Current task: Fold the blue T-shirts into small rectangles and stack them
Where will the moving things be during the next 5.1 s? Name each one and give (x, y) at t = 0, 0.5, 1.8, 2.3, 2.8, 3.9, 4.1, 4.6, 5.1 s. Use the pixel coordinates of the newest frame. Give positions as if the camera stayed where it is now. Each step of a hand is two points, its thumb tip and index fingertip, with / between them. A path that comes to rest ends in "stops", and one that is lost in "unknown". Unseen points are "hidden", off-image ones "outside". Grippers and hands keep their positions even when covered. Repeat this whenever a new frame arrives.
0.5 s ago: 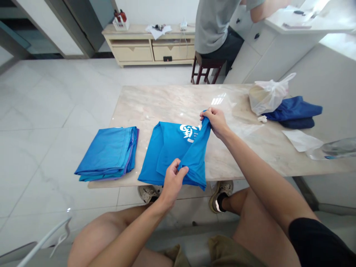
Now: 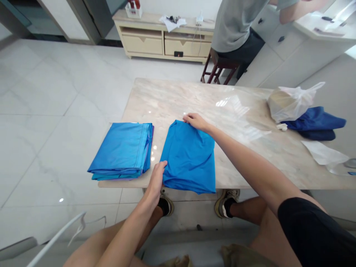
left hand: (167, 161)/(167, 166) (171, 173)/(164, 160) (173, 165)/(172, 152) (170, 173)/(163, 159) (183, 159)/(179, 144) (187, 167)/(184, 150) (183, 165)/(179, 148) (160, 152)/(161, 148) (167, 147)/(159, 148)
right hand: (181, 117)/(184, 123) (177, 120)/(178, 120) (201, 192)/(203, 191) (210, 199)/(208, 202) (185, 143)/(181, 134) (199, 164)/(198, 149) (185, 212)/(180, 194) (212, 154)/(211, 154) (199, 162)/(201, 156)

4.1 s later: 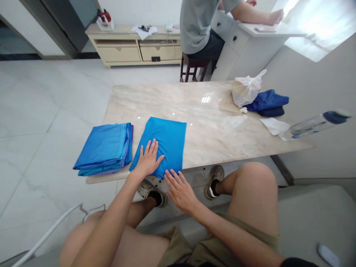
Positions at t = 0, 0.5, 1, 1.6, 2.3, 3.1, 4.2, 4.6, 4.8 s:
blue T-shirt with white print: (163, 146) (163, 146) (162, 148) (172, 140) stops
left hand: (162, 155)/(158, 141) (139, 146)/(141, 143) (146, 142)/(141, 144) (157, 144)/(151, 147) (157, 140)/(151, 144) (156, 140)/(152, 141) (152, 144)/(150, 147) (150, 144)/(148, 146) (155, 140)/(151, 134)
right hand: (167, 192)/(161, 178) (184, 141)/(184, 141) (175, 150)/(177, 145) (199, 152)/(196, 152) (202, 153)/(203, 156) (208, 155)/(207, 159) (161, 170)/(163, 172) (165, 160)/(163, 162) (178, 138)/(172, 134)

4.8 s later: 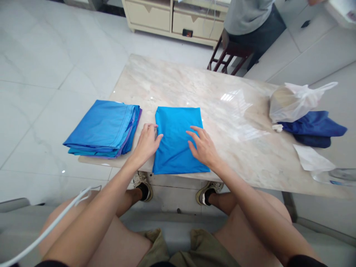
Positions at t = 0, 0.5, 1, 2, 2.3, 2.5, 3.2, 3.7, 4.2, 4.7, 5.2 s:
blue T-shirt with white print: (180, 140) (179, 141) (180, 141) (196, 134) (209, 121) (209, 126) (193, 150) (193, 149) (192, 153) (191, 151) (194, 147)
left hand: (162, 134)/(159, 126) (174, 139)/(174, 127) (162, 131)/(156, 131) (176, 122)/(168, 124) (177, 116)/(168, 113) (178, 114)/(167, 115) (170, 135)/(165, 132) (178, 157)/(165, 164) (169, 141)/(163, 147) (167, 131)/(165, 137) (168, 167)/(169, 169)
right hand: (189, 142)/(184, 134) (187, 155)/(187, 139) (202, 133)/(206, 130) (227, 123)/(224, 125) (251, 119)/(246, 118) (254, 119)/(246, 118) (224, 138)/(225, 138) (214, 159)/(226, 166) (216, 148)/(220, 147) (206, 147)/(209, 149) (195, 135)/(201, 130)

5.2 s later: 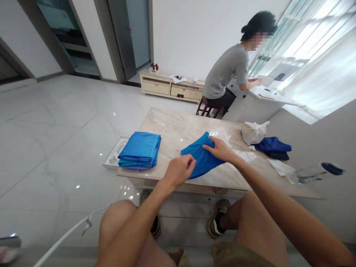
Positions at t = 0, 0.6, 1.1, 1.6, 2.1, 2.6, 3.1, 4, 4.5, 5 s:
blue T-shirt with white print: (202, 156) (167, 129) (143, 147) (140, 148) (139, 144) stops
left hand: (193, 160)/(192, 164) (220, 205)/(216, 208) (220, 203)/(212, 209) unknown
right hand: (203, 146)/(205, 144) (161, 103)/(165, 109) (142, 123)/(143, 120) (139, 148)/(142, 139) (241, 173)/(241, 168) (255, 170)/(261, 167) (243, 173)/(239, 172) (256, 219)/(267, 203) (268, 226)/(272, 206) (251, 230)/(244, 217)

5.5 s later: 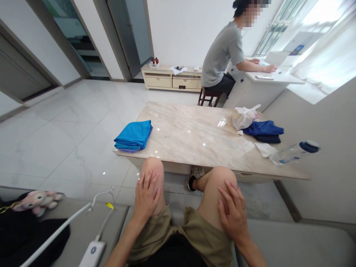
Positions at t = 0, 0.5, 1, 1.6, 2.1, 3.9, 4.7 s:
blue T-shirt with white print: (134, 133) (134, 133) (134, 133) (134, 133) (134, 133) (181, 140) (188, 134)
left hand: (156, 187)/(157, 173) (138, 192)/(136, 179) (139, 192)/(136, 178) (138, 192)/(135, 178) (140, 193)/(138, 180) (148, 105)/(150, 109) (153, 120)/(155, 121)
right hand: (220, 200)/(217, 186) (218, 194)/(217, 184) (211, 193)/(208, 183) (213, 193)/(210, 184) (209, 199)/(205, 192) (199, 133)/(199, 136) (210, 111)/(214, 103)

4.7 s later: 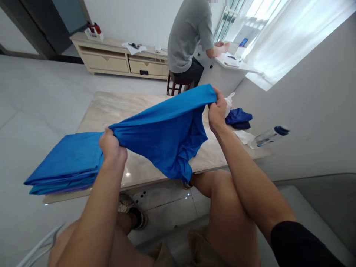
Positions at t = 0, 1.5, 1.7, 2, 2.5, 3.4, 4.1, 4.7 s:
blue T-shirt with white print: (167, 133) (167, 150) (168, 150) (168, 152) (169, 154) (173, 165) (153, 158) (164, 161)
left hand: (114, 126)/(118, 127) (160, 155)/(154, 146) (166, 162)/(158, 154) (162, 163)/(151, 153) (176, 170)/(168, 174) (176, 143)/(175, 147) (103, 144)/(100, 139) (116, 135)/(115, 132)
right hand: (198, 105)/(200, 94) (193, 162)/(201, 162) (197, 153)/(203, 152) (205, 150)/(211, 150) (201, 148)/(202, 146) (183, 156)/(176, 138) (183, 127)/(183, 126) (200, 121)/(194, 119)

